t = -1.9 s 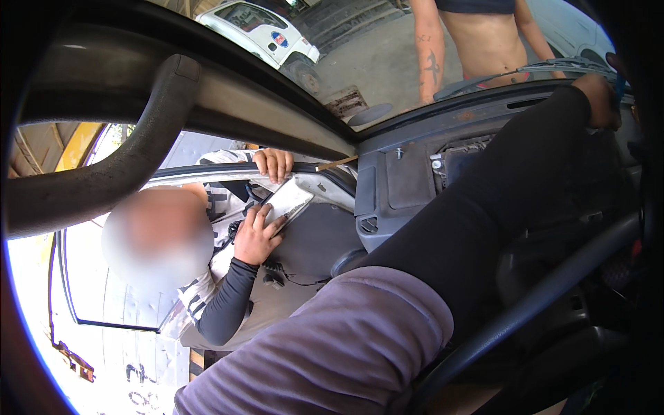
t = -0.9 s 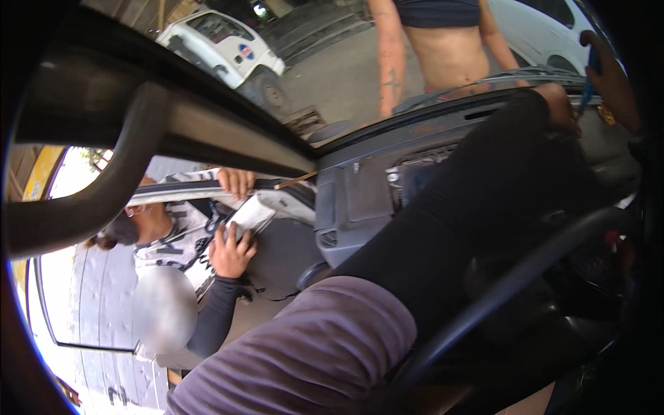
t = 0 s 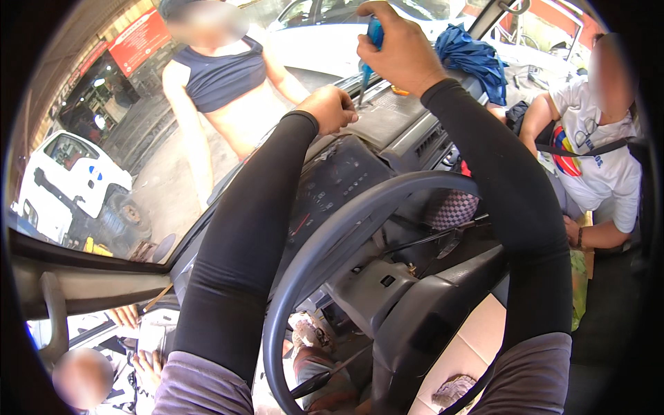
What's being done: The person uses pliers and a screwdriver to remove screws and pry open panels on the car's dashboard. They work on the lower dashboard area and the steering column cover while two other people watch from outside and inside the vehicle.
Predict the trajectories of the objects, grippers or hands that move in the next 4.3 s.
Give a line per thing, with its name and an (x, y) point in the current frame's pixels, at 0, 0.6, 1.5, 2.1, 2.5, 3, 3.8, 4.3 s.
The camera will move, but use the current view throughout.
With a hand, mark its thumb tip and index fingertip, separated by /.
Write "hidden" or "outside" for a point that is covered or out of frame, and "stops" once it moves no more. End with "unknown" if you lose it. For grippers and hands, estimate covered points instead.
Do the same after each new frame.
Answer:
blue-handled screwdriver: (369, 57) (373, 70) (402, 64) (394, 77) (352, 91) (515, 134) (422, 211) (415, 211)
left hand: (356, 117)/(349, 116) (196, 280)/(192, 267) (332, 123)/(333, 115) (344, 97)/(352, 84) (319, 151)/(324, 131) (249, 314)/(248, 306) (321, 393)/(310, 361) (325, 399)/(312, 368)
right hand: (364, 40)/(366, 15) (365, 58)/(355, 21) (393, 43)/(393, 17) (382, 51)/(378, 27) (331, 63)/(333, 35) (534, 180)/(540, 144) (436, 215)/(435, 209) (429, 214)/(428, 210)

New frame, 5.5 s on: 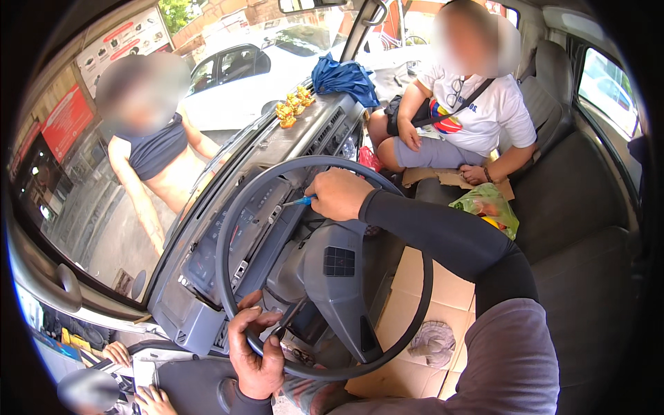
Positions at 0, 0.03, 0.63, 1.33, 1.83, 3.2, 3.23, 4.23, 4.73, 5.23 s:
blue-handled screwdriver: (307, 200) (307, 200) (306, 195) (299, 197) (316, 195) (331, 183) (330, 182) (322, 190) (322, 184) (314, 184)
left hand: (280, 336)/(253, 306) (279, 337)/(253, 307) (276, 334)/(258, 305) (281, 330)/(264, 302) (307, 319)/(284, 283) (297, 306)/(278, 263) (298, 307)/(278, 262) (296, 313)/(279, 267) (296, 316)/(278, 276) (293, 318)/(277, 279)
right hand: (316, 200)/(312, 195) (315, 200)/(311, 196) (316, 195)/(311, 191) (304, 200)/(315, 204) (328, 196)/(330, 186) (331, 182)/(335, 175) (330, 180)/(336, 175) (326, 183)/(341, 181) (332, 188)/(342, 175) (322, 188)/(323, 173)

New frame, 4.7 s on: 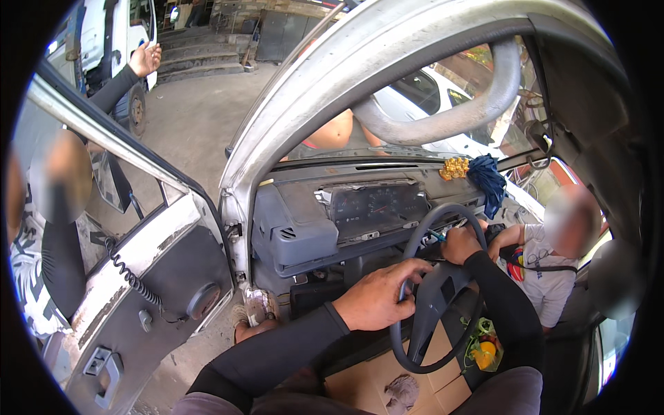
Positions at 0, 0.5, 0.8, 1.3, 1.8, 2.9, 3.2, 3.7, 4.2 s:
left hand: (409, 302)/(428, 269) (405, 301)/(424, 270) (402, 306)/(414, 258) (407, 221)/(416, 209) (425, 233)/(422, 231) (424, 230)/(419, 228) stops
right hand: (444, 245)/(453, 243) (442, 240)/(450, 232) (443, 240)/(447, 238) (433, 241)/(435, 239) (438, 249)/(448, 249) stops

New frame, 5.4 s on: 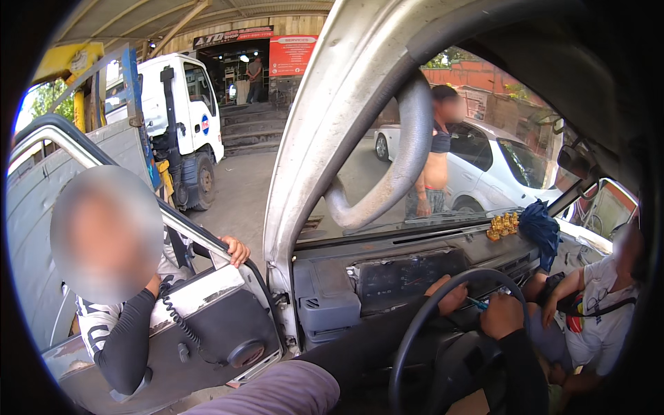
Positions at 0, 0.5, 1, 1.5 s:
blue-handled screwdriver: (480, 305) (536, 358) (489, 395) (457, 413)
left hand: (463, 293)/(461, 290) (451, 296)/(448, 294) (462, 241)/(463, 233) (450, 227)/(451, 216)
right hand: (487, 309)/(492, 303) (531, 359)/(539, 359) outside outside

